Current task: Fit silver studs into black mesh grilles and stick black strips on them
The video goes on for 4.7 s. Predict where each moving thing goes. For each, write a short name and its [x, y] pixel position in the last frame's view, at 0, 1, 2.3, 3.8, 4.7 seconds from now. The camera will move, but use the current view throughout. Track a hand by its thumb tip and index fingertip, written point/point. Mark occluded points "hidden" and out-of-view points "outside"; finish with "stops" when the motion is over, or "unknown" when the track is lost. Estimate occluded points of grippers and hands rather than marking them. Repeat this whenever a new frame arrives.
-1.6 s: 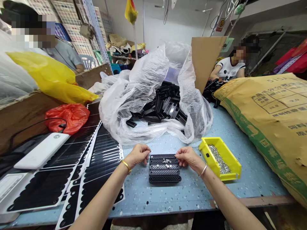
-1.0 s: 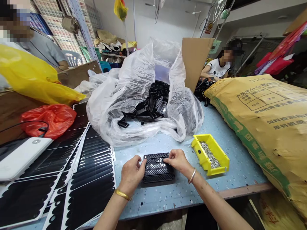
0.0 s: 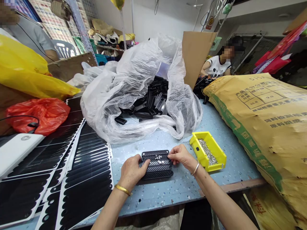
left hand: [148, 159]/[141, 165] [148, 158]/[142, 165] [148, 160]/[141, 165] [144, 156]/[142, 160] [152, 160]/[153, 164]
right hand: [168, 157]/[170, 158] [167, 157]/[169, 158] [168, 157]/[170, 157] [167, 157]/[170, 157] [165, 163]/[160, 160]

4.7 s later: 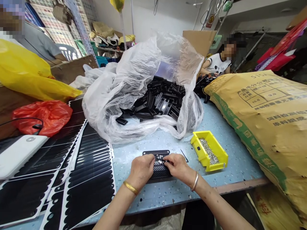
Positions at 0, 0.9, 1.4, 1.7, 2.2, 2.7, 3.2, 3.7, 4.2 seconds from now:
silver stud: [163, 161] [171, 162] hidden hidden hidden hidden hidden hidden hidden
left hand: [153, 159]/[154, 164] [146, 164]/[148, 168] [145, 161]/[140, 168] stops
right hand: [165, 163]/[161, 160] [172, 159]/[173, 165] [168, 160]/[171, 166] [167, 161]/[171, 165] [170, 161]/[172, 164] stops

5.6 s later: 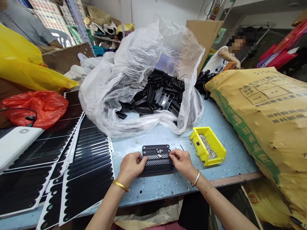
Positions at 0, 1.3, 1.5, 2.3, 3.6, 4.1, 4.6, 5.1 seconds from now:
silver stud: hidden hidden hidden hidden hidden [160, 156] [166, 159] [171, 161]
left hand: [147, 156]/[140, 165] [147, 156]/[140, 164] [147, 156]/[140, 164] [147, 156]/[140, 164] [146, 157]/[140, 163] [156, 158]/[155, 162] [156, 156]/[156, 161] [142, 163]/[142, 166]
right hand: [170, 155]/[169, 158] [171, 155]/[167, 156] [171, 155]/[167, 156] [168, 153]/[171, 157] [168, 154]/[171, 159] [163, 158]/[160, 157] [168, 159]/[166, 162] [172, 159]/[173, 165]

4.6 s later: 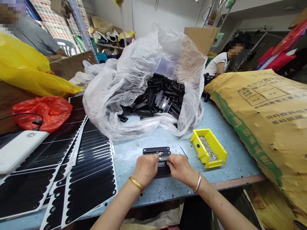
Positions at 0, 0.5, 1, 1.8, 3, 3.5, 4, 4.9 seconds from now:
left hand: [156, 159]/[156, 163] [143, 166]/[143, 169] [144, 166]/[140, 174] [149, 163]/[141, 171] [148, 165]/[140, 172] [148, 164]/[141, 169] [144, 158]/[141, 164] [152, 158]/[153, 161]
right hand: [168, 161]/[167, 165] [172, 162]/[174, 168] [168, 163]/[171, 169] [168, 163]/[172, 167] [169, 163]/[172, 168] [169, 163]/[173, 168] [172, 159]/[175, 165] [161, 156]/[159, 155]

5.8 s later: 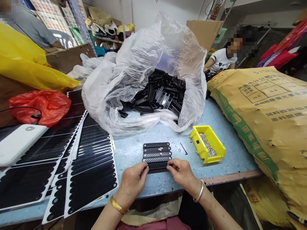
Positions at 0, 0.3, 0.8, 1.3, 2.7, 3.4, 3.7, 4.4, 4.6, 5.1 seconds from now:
left hand: [147, 168]/[150, 167] [144, 170]/[144, 169] stops
right hand: [168, 166]/[166, 165] [174, 164]/[174, 163] [168, 162]/[171, 166] stops

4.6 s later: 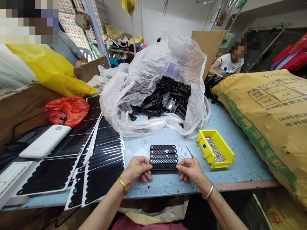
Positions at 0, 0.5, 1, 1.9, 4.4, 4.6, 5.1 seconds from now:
sheet of black adhesive strips: [105, 161] [105, 161] [105, 161] [105, 161] [105, 161] [105, 161] [108, 170]
left hand: [156, 165]/[150, 167] [155, 165]/[150, 167] [156, 166]/[150, 167] [163, 151]/[164, 154] [131, 180]/[135, 169] [60, 183]/[66, 168] [82, 170]/[86, 158]
right hand: [175, 166]/[179, 169] [175, 166]/[179, 168] [175, 166]/[179, 169] [169, 153]/[167, 155] [186, 182]/[184, 178] [145, 198]/[141, 201] [110, 207]/[108, 195]

